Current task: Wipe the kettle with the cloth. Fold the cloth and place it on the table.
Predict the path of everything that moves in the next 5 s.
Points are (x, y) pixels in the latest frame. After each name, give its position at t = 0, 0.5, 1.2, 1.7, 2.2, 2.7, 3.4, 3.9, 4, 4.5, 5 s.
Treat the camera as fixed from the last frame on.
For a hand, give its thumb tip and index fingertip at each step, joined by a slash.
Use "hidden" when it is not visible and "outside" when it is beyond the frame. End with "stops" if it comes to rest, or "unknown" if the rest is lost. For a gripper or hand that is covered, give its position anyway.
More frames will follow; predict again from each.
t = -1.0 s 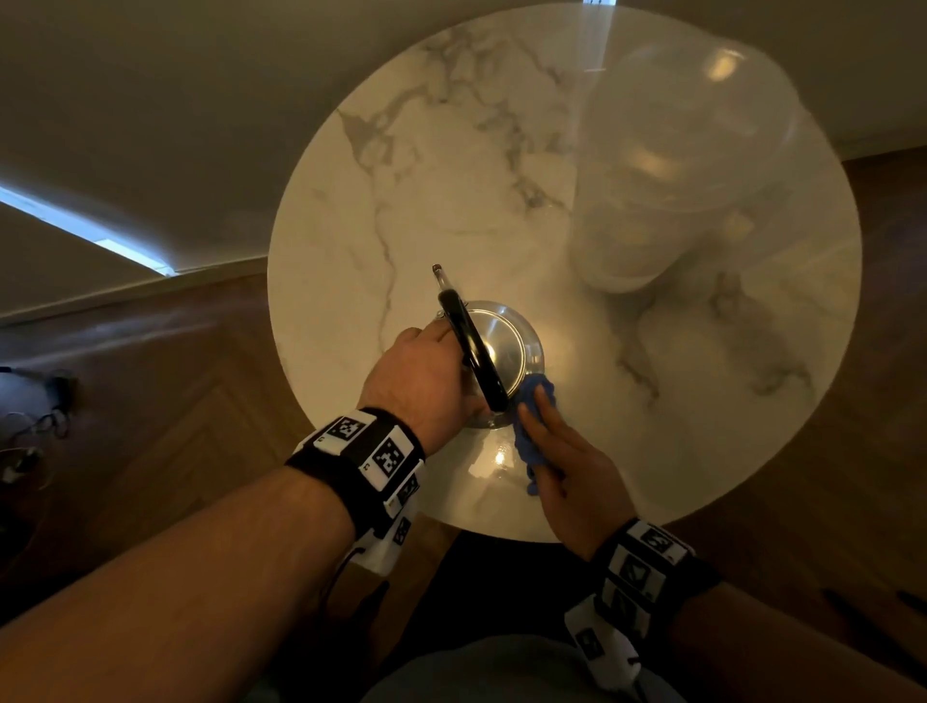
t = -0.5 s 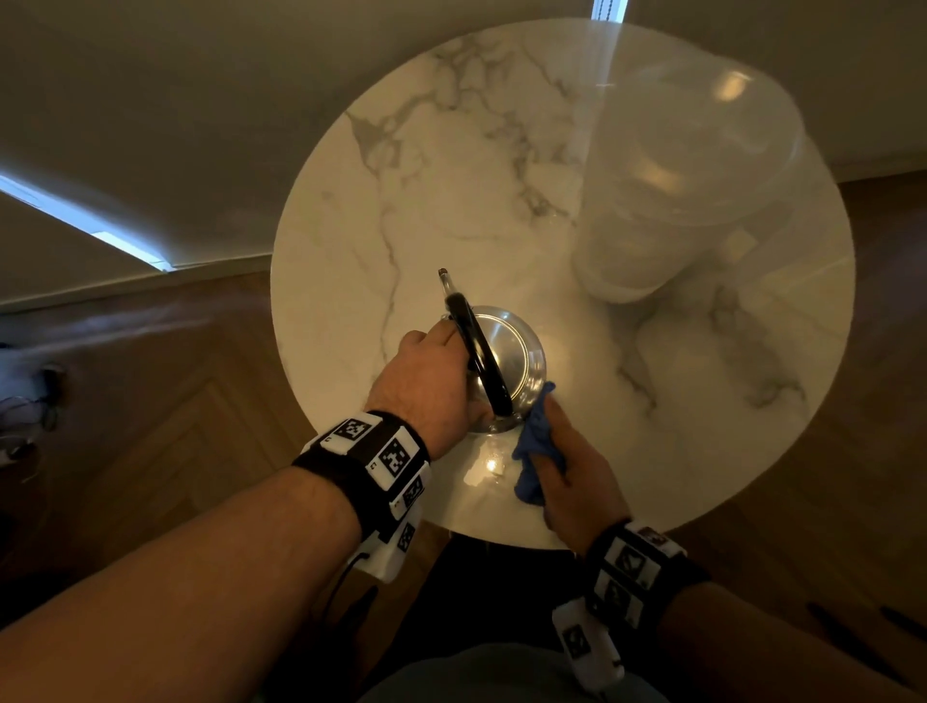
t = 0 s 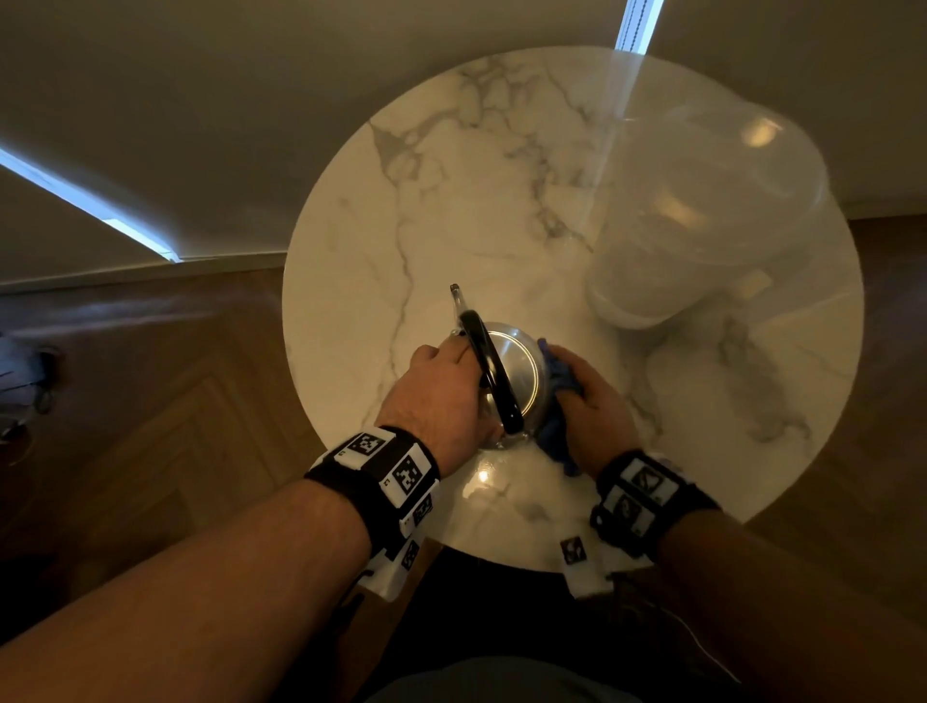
steel kettle with black handle: (494, 383) (494, 383) (494, 383) (494, 383) (494, 383) (491, 391) (508, 305) (496, 292) stops
blue cloth: (558, 409) (558, 390) (515, 319) (564, 389) (581, 481) (625, 379) (624, 367) (645, 404) (663, 429) (759, 434) (743, 413)
left hand: (501, 417)/(486, 348) (501, 407)/(488, 346) (497, 414)/(484, 349) (497, 416)/(484, 355) (499, 428)/(487, 360) (485, 373)/(490, 362) (511, 260)/(511, 251) (629, 312)/(617, 340) (632, 344)/(630, 348) (736, 388)/(741, 360) (734, 529)/(742, 491)
right hand: (565, 381)/(547, 348) (571, 383)/(531, 352) (515, 326)/(488, 324) (552, 362)/(517, 332) (590, 457)/(545, 431) (642, 334)/(619, 353) (644, 345)/(634, 316) (666, 414)/(649, 351) (683, 420)/(678, 375) (756, 501)/(785, 442) (783, 488)/(781, 444)

